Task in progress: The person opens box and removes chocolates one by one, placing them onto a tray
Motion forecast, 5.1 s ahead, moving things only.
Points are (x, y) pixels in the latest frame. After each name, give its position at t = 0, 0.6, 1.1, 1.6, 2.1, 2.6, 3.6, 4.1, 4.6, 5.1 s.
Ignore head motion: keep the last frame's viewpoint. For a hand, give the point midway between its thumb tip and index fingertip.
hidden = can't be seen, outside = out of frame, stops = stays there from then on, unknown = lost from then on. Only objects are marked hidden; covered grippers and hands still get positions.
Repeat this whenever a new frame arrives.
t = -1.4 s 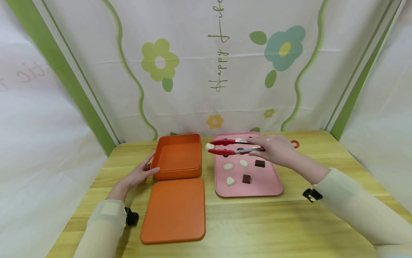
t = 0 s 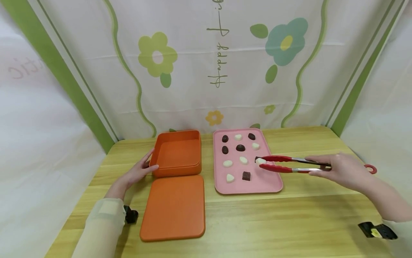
red metal tongs: (312, 165) (311, 174) (312, 176) (311, 168) (302, 157) (298, 149) (304, 151) (303, 153) stops
white heart-shaped chocolate: (260, 161) (264, 173) stops
right hand: (311, 168) (311, 177) (310, 178) (309, 170) (302, 159) (298, 151) (302, 150) (303, 153) (302, 155) (303, 150)

